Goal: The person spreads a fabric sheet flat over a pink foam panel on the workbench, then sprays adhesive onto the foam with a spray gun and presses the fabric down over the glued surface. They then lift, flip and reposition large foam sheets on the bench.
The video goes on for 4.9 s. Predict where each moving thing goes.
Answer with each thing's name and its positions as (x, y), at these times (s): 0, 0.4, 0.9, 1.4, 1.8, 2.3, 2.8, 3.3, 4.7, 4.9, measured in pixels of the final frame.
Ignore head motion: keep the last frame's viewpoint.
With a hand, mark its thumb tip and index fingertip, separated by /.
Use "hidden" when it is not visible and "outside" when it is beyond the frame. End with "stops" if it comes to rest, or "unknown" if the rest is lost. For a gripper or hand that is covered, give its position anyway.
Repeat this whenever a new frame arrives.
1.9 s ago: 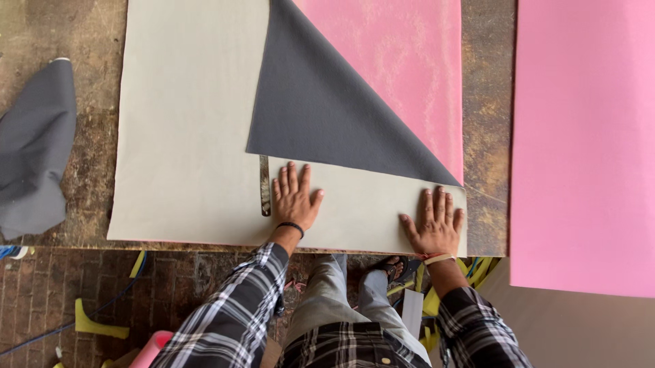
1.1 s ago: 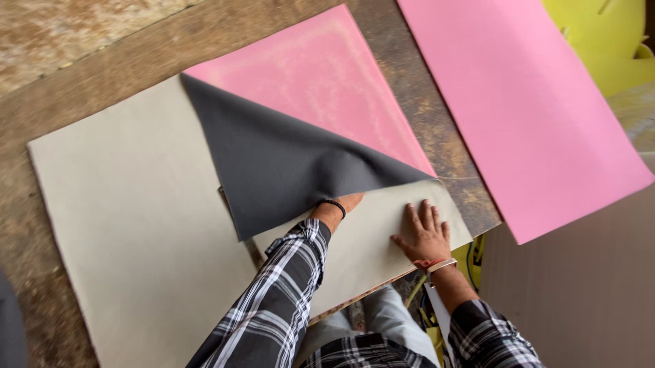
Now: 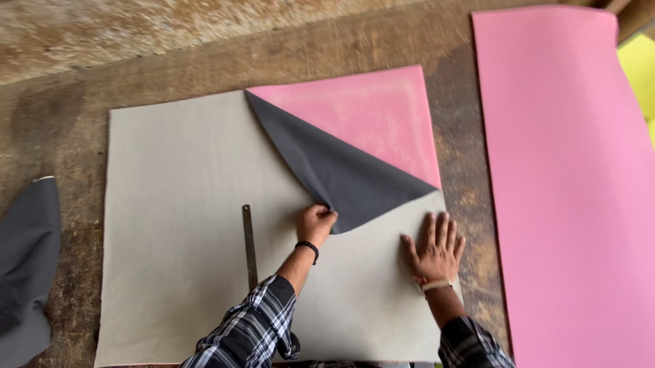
cream fabric sheet with grey backing: (271, 225) (270, 198) (268, 180) (282, 194) stops
left hand: (336, 212)/(330, 212) (386, 111)/(371, 96) (384, 108)/(371, 98) (338, 125)/(328, 101) (349, 104)/(340, 80) (358, 116)/(354, 90) (327, 165)/(311, 136) (391, 314)/(397, 274) (301, 252)/(282, 225) (331, 302)/(317, 267)
right hand: (406, 236)/(436, 212) (295, 248)/(292, 214) (307, 129)/(315, 97) (357, 104)/(373, 74) (390, 97)/(417, 66) (385, 100)/(410, 71) (386, 117)/(428, 100) (407, 260)/(456, 254) (413, 265)/(462, 257) (420, 264)/(466, 254)

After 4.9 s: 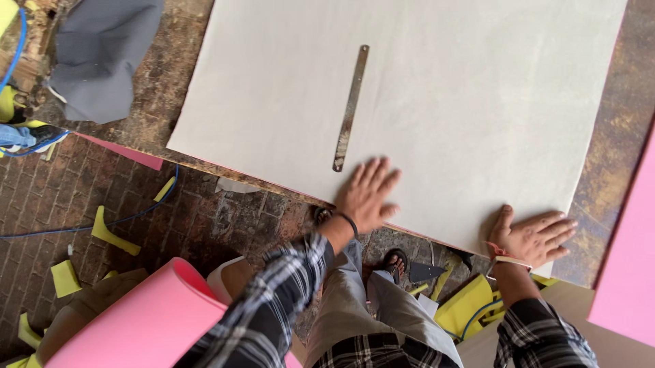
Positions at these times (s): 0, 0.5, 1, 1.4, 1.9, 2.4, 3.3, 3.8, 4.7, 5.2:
cream fabric sheet with grey backing: (404, 92) (404, 92) (402, 89) (374, 64) (409, 75) (357, 85) outside outside outside outside
pink foam panel: hidden hidden hidden (303, 177) (335, 176) (308, 207) outside outside outside hidden
steel ruler: (351, 108) (351, 108) (317, 85) hidden hidden hidden hidden hidden hidden hidden
left hand: (398, 207)/(394, 169) (362, 217)/(361, 199) (273, 170)/(272, 177) (278, 154)/(288, 163) (280, 134)/(290, 137) (234, 164)/(237, 161) outside outside outside (280, 320)/(290, 309)
right hand: (510, 205)/(566, 215) (366, 170)/(388, 138) (341, 145)/(353, 136) (182, 110)/(194, 104) (460, 155)/(512, 154) (514, 151)/(563, 146) outside outside outside (395, 240)/(395, 227)

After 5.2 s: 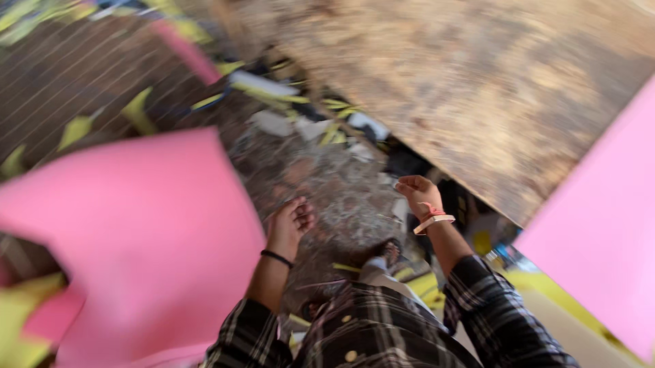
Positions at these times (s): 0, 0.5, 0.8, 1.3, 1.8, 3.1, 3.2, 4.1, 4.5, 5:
narrow pink foam sheet: (604, 230) (652, 223) (654, 183) (426, 80) (120, 35) outside outside stops
large pink foam sheet: hidden hidden hidden hidden hidden (90, 320) (90, 320) outside (70, 341) (104, 329)
wide pink foam sheet: (143, 245) (143, 245) (143, 245) (143, 245) (143, 245) (143, 245) (143, 245) (143, 245) (69, 234) (105, 210)
left hand: (294, 201)/(302, 201) (432, 182)/(436, 187) (481, 176)/(475, 181) (278, 77)/(266, 63) (53, 171)/(33, 172) (123, 191)/(127, 204) (137, 203)/(140, 216) (219, 329)/(228, 343) (183, 272)/(185, 265) (188, 291)/(194, 295)
right hand: (398, 185)/(400, 179) (559, 278)/(542, 294) (535, 215)/(535, 213) (347, 130)/(341, 121) (125, 81)/(132, 28) (12, 157)/outside (51, 184)/(33, 187) (201, 271)/(200, 271) (175, 276)/(174, 273) (145, 185)/(143, 184)

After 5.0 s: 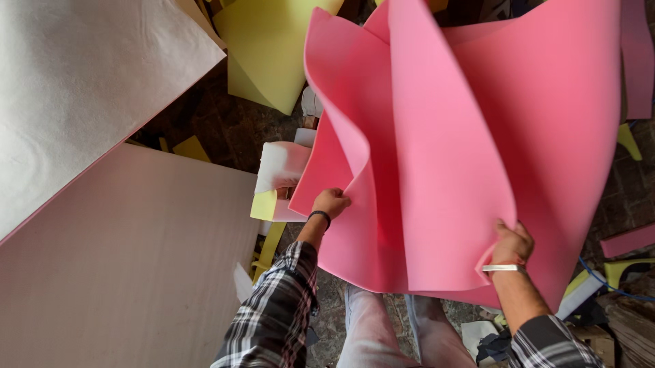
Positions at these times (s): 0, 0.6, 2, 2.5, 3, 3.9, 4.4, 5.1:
large pink foam sheet: (348, 153) (357, 163) hidden outside outside (586, 324) (489, 329) outside
wide pink foam sheet: (491, 153) (486, 160) outside outside stops
left hand: (349, 201)/(344, 196) (317, 208)/(312, 203) unknown
right hand: (498, 218)/(501, 214) (537, 222)/(545, 213) outside (386, 191)/(365, 202) (299, 247)/(281, 253) (584, 283)/(589, 271) (519, 234)/(519, 203) (605, 212)/(587, 204)

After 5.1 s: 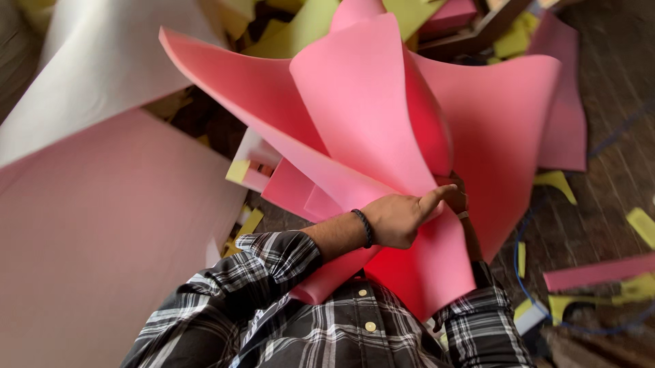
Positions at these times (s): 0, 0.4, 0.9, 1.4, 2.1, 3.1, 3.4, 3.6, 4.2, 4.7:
large pink foam sheet: (353, 148) (520, 294) outside outside outside outside outside outside outside outside
left hand: (414, 229)/(448, 193) outside outside outside outside outside outside outside outside outside
right hand: (433, 167)/(427, 164) outside outside outside outside outside outside outside outside outside

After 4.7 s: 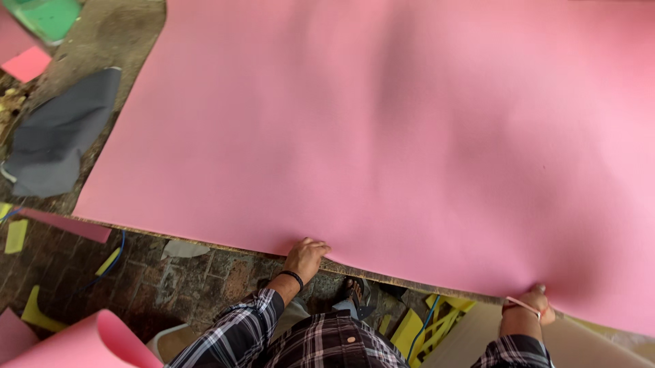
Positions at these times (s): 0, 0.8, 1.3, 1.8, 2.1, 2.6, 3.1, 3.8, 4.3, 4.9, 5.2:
large pink foam sheet: (379, 143) (374, 122) stops
crumpled grey and cream fabric: (59, 133) (59, 133) (59, 133) (59, 133) (59, 133) (70, 124) (70, 100) (102, 128) (72, 106) (149, 147) (161, 142)
left hand: (318, 253)/(328, 250) (238, 252)/(235, 240) (163, 252)/(163, 242) (106, 207)/(105, 200) (55, 185)/(45, 171) (77, 161)/(79, 151) (28, 134)/(24, 124) (80, 146)/(82, 147) (9, 128)/(9, 121) (116, 151)/(121, 143) (121, 164)/(119, 166)
right hand: (542, 282)/(529, 290) (372, 215)/(380, 204) (215, 196)/(221, 186) (169, 168)/(175, 162) (125, 173)/(131, 169) (75, 177)/(101, 159) (127, 103)/(134, 99) (130, 162)/(150, 170) (179, 114)/(194, 100) (140, 188)/(163, 193) (155, 188)/(170, 192)

